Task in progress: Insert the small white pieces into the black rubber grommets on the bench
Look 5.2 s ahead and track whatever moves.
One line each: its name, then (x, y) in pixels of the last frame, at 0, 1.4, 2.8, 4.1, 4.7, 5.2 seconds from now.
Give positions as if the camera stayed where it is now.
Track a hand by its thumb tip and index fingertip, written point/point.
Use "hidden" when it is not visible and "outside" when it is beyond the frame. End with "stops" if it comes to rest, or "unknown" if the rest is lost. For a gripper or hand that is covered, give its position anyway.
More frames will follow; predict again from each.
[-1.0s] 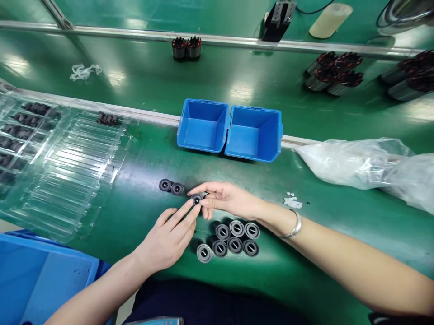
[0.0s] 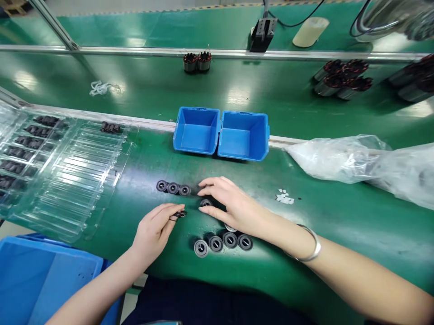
black cylindrical grommet: (206, 205) (207, 202) (206, 199) (197, 191) stops
black cylindrical grommet: (231, 227) (231, 227) (231, 227) (231, 227) (221, 208) (230, 204)
bunch of thin black O-rings: (179, 214) hidden hidden hidden (193, 215) (206, 215)
left hand: (173, 214)/(185, 207) (193, 229)/(205, 220) (197, 226)/(207, 220) (192, 218)/(201, 212) (187, 214)/(199, 209) (201, 213)/(214, 205)
right hand: (203, 210)/(199, 199) (207, 199)/(209, 199) (207, 198)/(199, 195) (211, 191)/(202, 185) (221, 214)/(217, 203) (217, 208)/(222, 213)

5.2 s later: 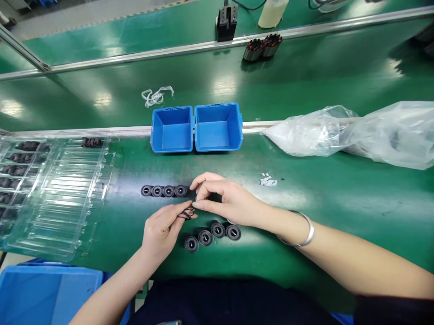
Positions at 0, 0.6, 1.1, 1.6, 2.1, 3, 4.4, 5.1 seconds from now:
black cylindrical grommet: (209, 198) (201, 198) (201, 198) (201, 196) (202, 198) (200, 196) (193, 192) (192, 191)
black cylindrical grommet: (233, 217) (233, 217) (233, 217) (233, 217) (233, 217) (233, 217) (233, 217) (222, 206)
left hand: (183, 212)/(193, 202) (187, 226)/(200, 217) (190, 224)/(201, 215) (193, 220)/(202, 214) (196, 220)/(205, 217) (193, 221)/(204, 214) (188, 218)/(197, 211) (182, 213)/(190, 209)
right hand: (195, 205)/(201, 208) (202, 194)/(209, 199) (196, 194)/(197, 196) (202, 189)/(194, 191) (206, 195)/(194, 190) (201, 190)/(195, 191) (202, 191)/(192, 187) (222, 210)/(215, 204)

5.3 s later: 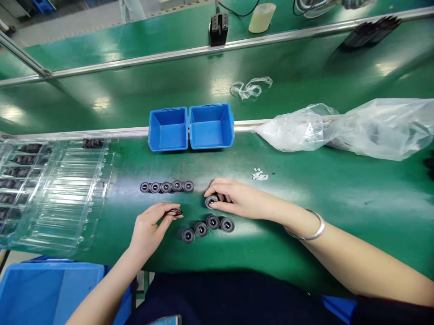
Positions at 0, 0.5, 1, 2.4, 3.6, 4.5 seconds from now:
black cylindrical grommet: (212, 200) hidden hidden (230, 200) stops
black cylindrical grommet: (188, 235) (188, 235) (188, 235) (161, 227) (164, 223) (167, 223)
bunch of thin black O-rings: (174, 212) (167, 222) (163, 225) (137, 236) hidden hidden
left hand: (172, 211)/(180, 208) (165, 222)/(172, 217) (162, 223)/(169, 218) (134, 236)/(143, 228) (152, 256)/(166, 244) (158, 251)/(169, 244)
right hand: (212, 205)/(207, 200) (193, 247)/(187, 220) (195, 227)/(198, 214) (157, 223)/(166, 229) (160, 222)/(165, 221) (164, 220)/(160, 217)

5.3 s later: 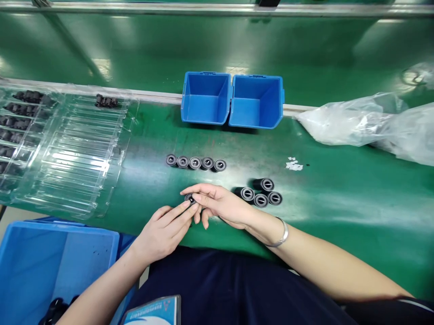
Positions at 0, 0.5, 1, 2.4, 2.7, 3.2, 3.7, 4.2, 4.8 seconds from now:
black cylindrical grommet: (191, 200) (192, 200) (169, 174) stops
left hand: (184, 227)/(193, 222) (184, 227)/(193, 223) (166, 198)/(174, 195) (159, 184)/(172, 177) (157, 184)/(170, 179) (172, 186)/(180, 182) (171, 185)/(179, 181) (167, 187)/(177, 182) (186, 188)/(192, 183)
right hand: (193, 196)/(183, 195) (190, 198)/(183, 197) (233, 206)/(225, 191) (185, 181)/(172, 165) (190, 179)/(184, 159) (191, 183)/(184, 166) (195, 182)/(183, 167) (206, 174)/(200, 153) (213, 182)/(197, 169)

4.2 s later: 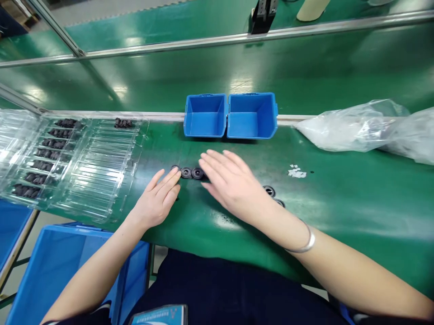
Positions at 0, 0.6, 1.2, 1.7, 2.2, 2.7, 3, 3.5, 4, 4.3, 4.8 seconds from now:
left hand: (172, 194)/(181, 190) (190, 196)/(196, 191) (189, 195)/(196, 192) (202, 195)/(209, 189) (193, 197)/(203, 195) (211, 198)/(216, 195) (215, 198)/(218, 192) (209, 196)/(213, 194) (209, 195)/(214, 194) (212, 198)/(214, 196) (214, 203)/(217, 201)
right hand: (206, 182)/(201, 163) (215, 189)/(199, 178) (225, 183)/(215, 170) (227, 188)/(212, 176) (245, 179)/(238, 166) (234, 196)/(227, 177) (233, 196)/(226, 178) (232, 195)/(226, 177) (233, 194)/(224, 177) (233, 193)/(223, 179) (233, 196)/(227, 178)

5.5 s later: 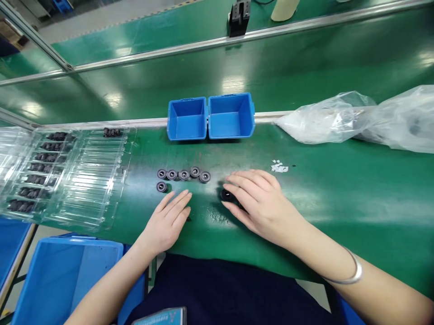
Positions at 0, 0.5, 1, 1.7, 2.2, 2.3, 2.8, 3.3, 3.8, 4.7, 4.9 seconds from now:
black cylindrical grommet: (227, 195) (227, 195) (227, 195) (227, 195) (227, 195) (227, 195) (223, 195) (206, 201) (189, 207) (191, 205) (192, 204)
bunch of thin black O-rings: hidden hidden hidden hidden hidden hidden (151, 209) (174, 213) (173, 224) hidden hidden
left hand: (182, 215)/(190, 212) (157, 209)/(166, 204) (162, 214)/(169, 207) (162, 211)/(167, 206) (163, 211)/(168, 204) (161, 210)/(167, 204) (148, 207)/(156, 200) (173, 213)/(180, 207) (168, 222)/(178, 214) (179, 233)/(191, 223) (179, 232)/(190, 223)
right hand: (226, 202)/(221, 190) (170, 211)/(163, 190) (172, 209)/(165, 188) (176, 209)/(166, 185) (176, 211)/(164, 189) (180, 213)/(166, 192) (224, 199)/(219, 192) (181, 213)/(183, 214) (192, 204)/(196, 210) (192, 202)/(193, 203) (191, 203)/(187, 200)

